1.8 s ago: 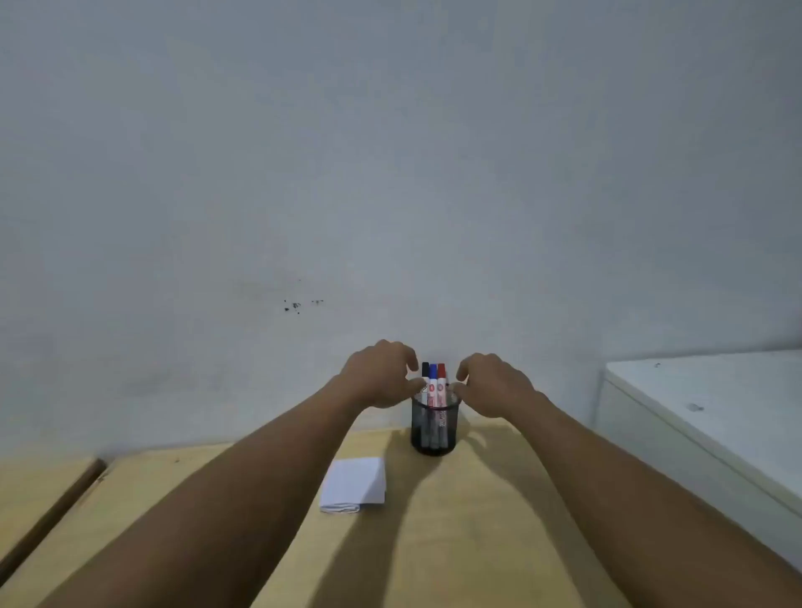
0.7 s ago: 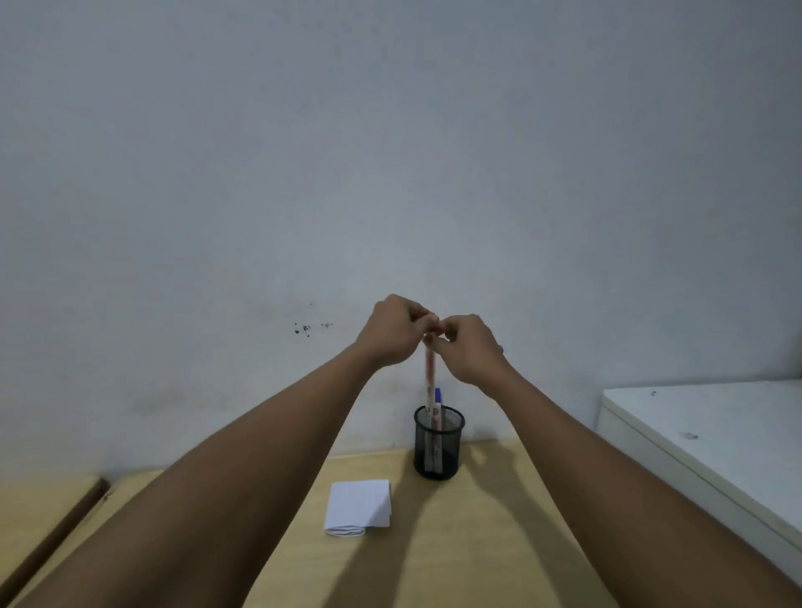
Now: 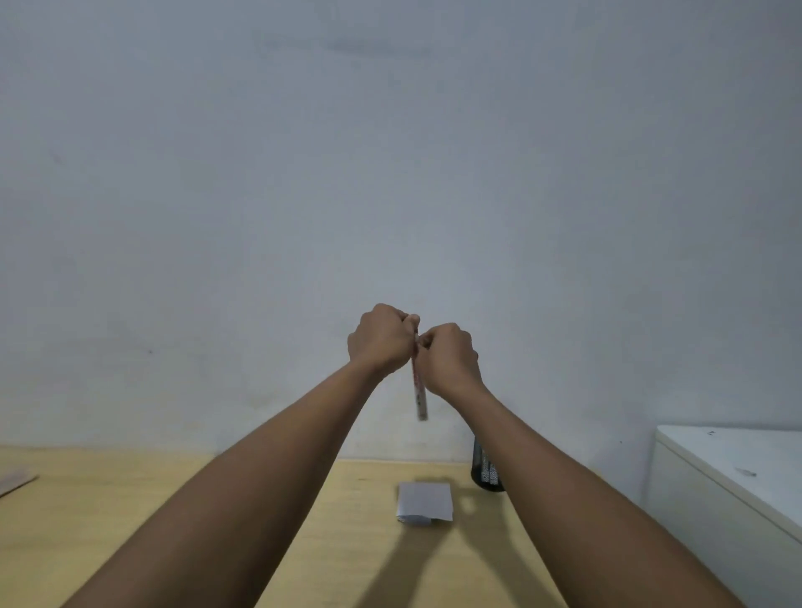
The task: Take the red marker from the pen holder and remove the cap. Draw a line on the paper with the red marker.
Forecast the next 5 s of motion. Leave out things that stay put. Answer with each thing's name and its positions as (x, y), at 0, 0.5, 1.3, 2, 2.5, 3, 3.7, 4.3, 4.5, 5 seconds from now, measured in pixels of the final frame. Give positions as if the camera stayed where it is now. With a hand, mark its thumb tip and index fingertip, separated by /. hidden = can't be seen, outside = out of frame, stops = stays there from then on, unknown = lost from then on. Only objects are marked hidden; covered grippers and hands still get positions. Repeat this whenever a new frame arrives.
red marker: (419, 376) (411, 439) (413, 456) (433, 425) (428, 452) (424, 455) (423, 454) (442, 438) (440, 428) (460, 406)
red marker cap: (427, 365) (386, 400) (359, 482) (361, 481) (361, 481) (361, 481) (361, 481) (361, 481) (372, 468) (404, 427)
left hand: (408, 317)/(405, 347) (389, 399)/(389, 404) (365, 480)/(355, 470) (404, 514)/(408, 506) (404, 517)/(410, 501) (403, 525)/(408, 499) (404, 527)/(408, 500) (407, 520)/(402, 493) (378, 479)/(371, 462) (401, 427)/(403, 422)
right hand: (426, 344)/(433, 364) (406, 412)/(407, 423) (416, 430)/(418, 415) (417, 439)/(417, 446) (411, 467)/(411, 472) (406, 469)/(405, 473) (405, 472)/(405, 480) (423, 449)/(420, 454) (420, 441)/(419, 442) (432, 414)/(428, 422)

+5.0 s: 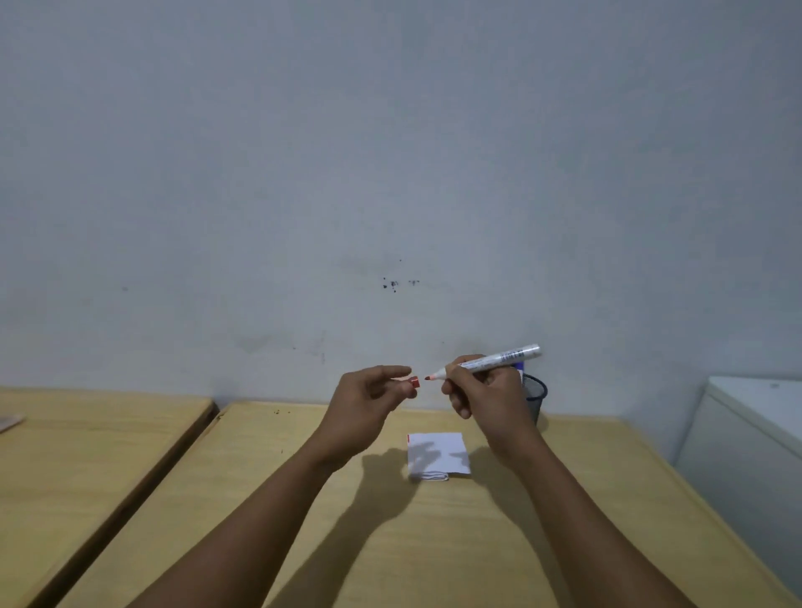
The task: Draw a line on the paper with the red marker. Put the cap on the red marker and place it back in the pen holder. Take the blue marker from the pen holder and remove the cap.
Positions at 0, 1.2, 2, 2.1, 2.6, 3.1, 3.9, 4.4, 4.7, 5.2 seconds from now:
red marker: (486, 362) (560, 343) (532, 385) (531, 386) (521, 396) stops
red marker cap: (414, 382) (560, 314) (532, 360) (530, 360) hidden hidden (523, 361) stops
blue marker: (519, 374) (519, 374) (521, 388) (521, 385) (519, 319) (500, 294) (479, 382) (466, 406) (459, 407) (457, 403)
blue marker cap: (519, 366) (519, 366) (521, 362) (520, 357) (497, 285) (437, 290) (375, 408) (374, 436) stops
left hand: (410, 382)/(413, 375) (535, 317)/(536, 305) (522, 356)/(525, 348) (525, 355)/(526, 348) (506, 287)/(506, 283) (433, 272)/(441, 301) (377, 415)/(377, 420) (380, 445)/(375, 444) (387, 440)/(372, 436) (413, 457)/(404, 442)
right hand: (448, 367)/(443, 377) (550, 340)/(550, 333) (539, 366)/(529, 348) (541, 366)/(527, 345) (516, 334)/(514, 322) (473, 280)/(466, 290) (456, 385)/(456, 372) (447, 410)/(446, 399) (442, 406)/(436, 406) (435, 401)/(431, 413)

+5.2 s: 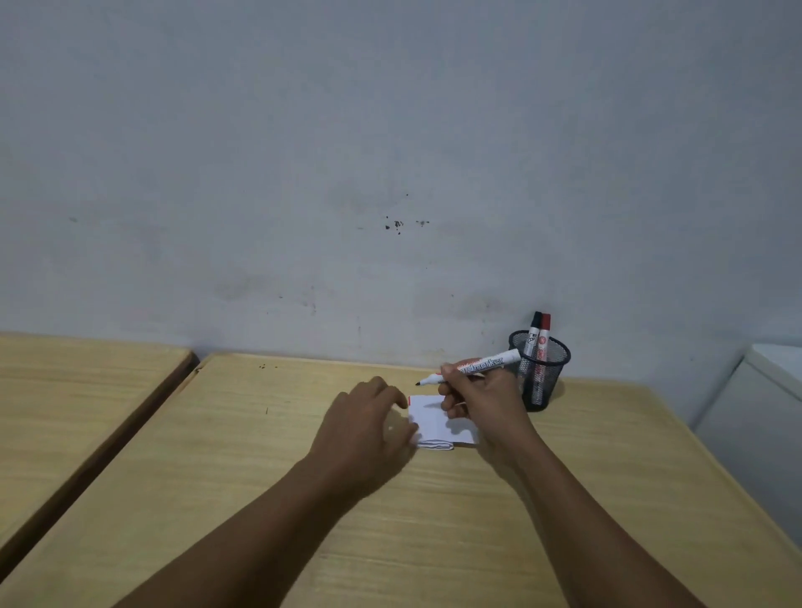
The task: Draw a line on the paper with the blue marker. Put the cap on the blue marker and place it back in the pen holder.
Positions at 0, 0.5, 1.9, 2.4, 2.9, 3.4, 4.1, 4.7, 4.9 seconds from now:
blue marker: (470, 369) (450, 368) (451, 369) (493, 348) (530, 322) (652, 273) (608, 279) (573, 326) (560, 341)
blue marker cap: (376, 397) (378, 396) (378, 396) (380, 392) (422, 346) (511, 297) (580, 262) (575, 297) (564, 305)
left hand: (416, 428)/(406, 409) (420, 455)/(422, 425) (421, 460)/(423, 418) (391, 389)/(388, 384) (414, 350)/(427, 340) (510, 300)/(512, 302) (601, 263)/(575, 255) (548, 325)/(535, 311) (541, 325)/(535, 314)
right hand: (444, 365)/(438, 377) (426, 373)/(424, 387) (426, 376)/(425, 386) (460, 346)/(456, 358) (477, 316)/(470, 337) (550, 264)/(537, 301) (568, 279)/(576, 278) (557, 324)/(573, 281) (550, 332)/(561, 289)

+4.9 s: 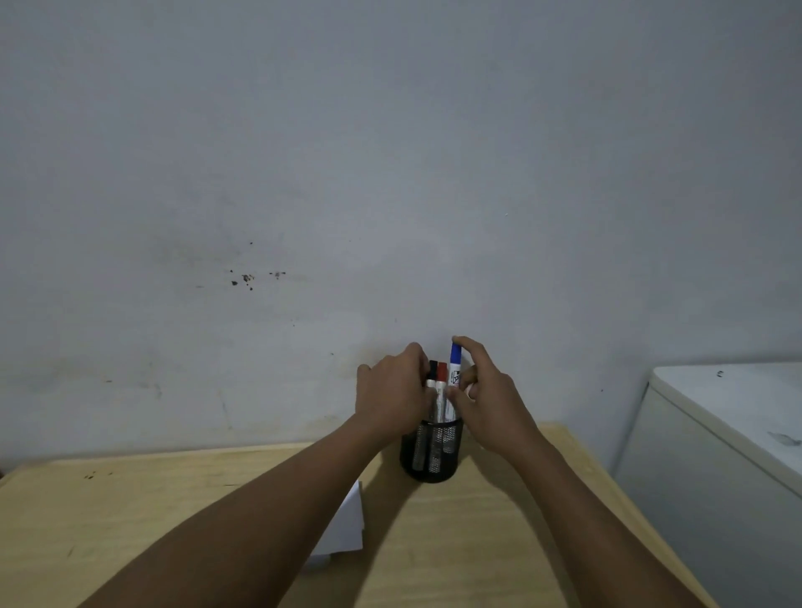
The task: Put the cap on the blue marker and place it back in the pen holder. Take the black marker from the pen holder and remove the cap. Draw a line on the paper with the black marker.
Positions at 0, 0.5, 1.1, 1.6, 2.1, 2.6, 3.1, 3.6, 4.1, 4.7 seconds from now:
blue marker: (451, 400) (442, 422) stops
blue marker cap: (456, 353) (446, 374) stops
black marker: (425, 419) (406, 382) (352, 310) (263, 344) (289, 416) (347, 440) (345, 440) (342, 447) stops
black marker cap: (432, 370) (398, 341) (319, 346) (104, 360) (162, 414) (210, 502) (215, 512) stops
left hand: (434, 379)/(424, 368) (409, 344)/(404, 331) (223, 270)/(247, 338) (34, 285)/(61, 392) (142, 378)/(156, 439) (213, 507)/(200, 523) (238, 509)/(223, 490) (276, 583)/(291, 542) (279, 598)/(291, 525) (278, 600)/(291, 525)
right hand: (446, 385)/(452, 336) (449, 364)/(453, 331) (283, 302)/(280, 311) (155, 318)/(150, 339) (224, 428)/(203, 406) (304, 450)/(297, 435) (302, 459)/(302, 457) (305, 464)/(305, 479) stops

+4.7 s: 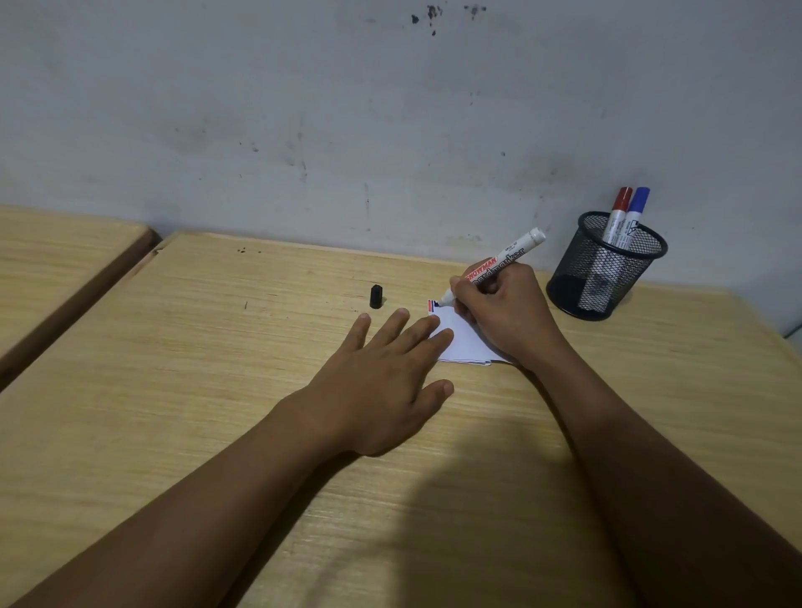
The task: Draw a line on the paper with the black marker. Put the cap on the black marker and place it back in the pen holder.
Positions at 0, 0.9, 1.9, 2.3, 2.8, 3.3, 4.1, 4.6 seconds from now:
black marker: (493, 266) (578, 230) hidden hidden hidden outside (684, 202) (623, 249)
black marker cap: (376, 296) (376, 296) hidden hidden hidden outside (716, 147) (646, 194)
left hand: (449, 379)/(450, 323) (410, 301)/(399, 256) unknown
right hand: (455, 275)/(454, 282) (531, 227)/(524, 238) unknown

